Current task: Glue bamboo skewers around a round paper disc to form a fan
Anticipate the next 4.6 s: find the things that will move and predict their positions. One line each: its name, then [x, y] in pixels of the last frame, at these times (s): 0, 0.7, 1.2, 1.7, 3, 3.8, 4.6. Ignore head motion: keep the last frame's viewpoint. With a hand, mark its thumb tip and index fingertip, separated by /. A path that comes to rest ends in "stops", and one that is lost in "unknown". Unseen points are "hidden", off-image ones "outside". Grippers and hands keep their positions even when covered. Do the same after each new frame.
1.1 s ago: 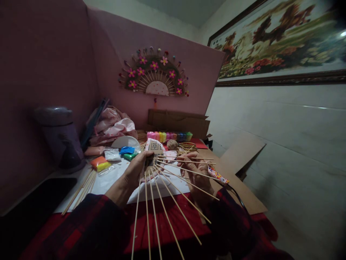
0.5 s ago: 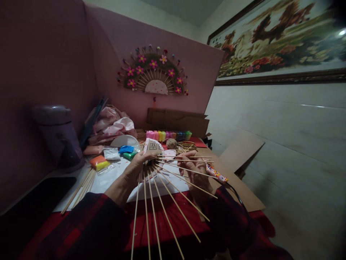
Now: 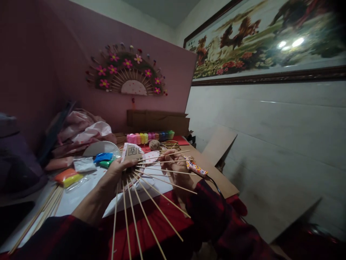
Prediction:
paper disc fan with bamboo skewers: [138, 180] [137, 178] [139, 181] [139, 183] [141, 179] [133, 176] [128, 170]
left hand: [139, 162]/[139, 158] [139, 160]/[137, 156] [139, 162]/[137, 159] [140, 162]/[138, 159] [141, 162]/[140, 157] [134, 158]/[133, 155] [124, 154]/[123, 150]
right hand: [166, 156]/[166, 155] [165, 155]/[164, 152] [165, 156]/[163, 153] [160, 158]/[158, 158] [158, 156]/[157, 161] [156, 161]/[152, 164] [154, 148]/[154, 153]

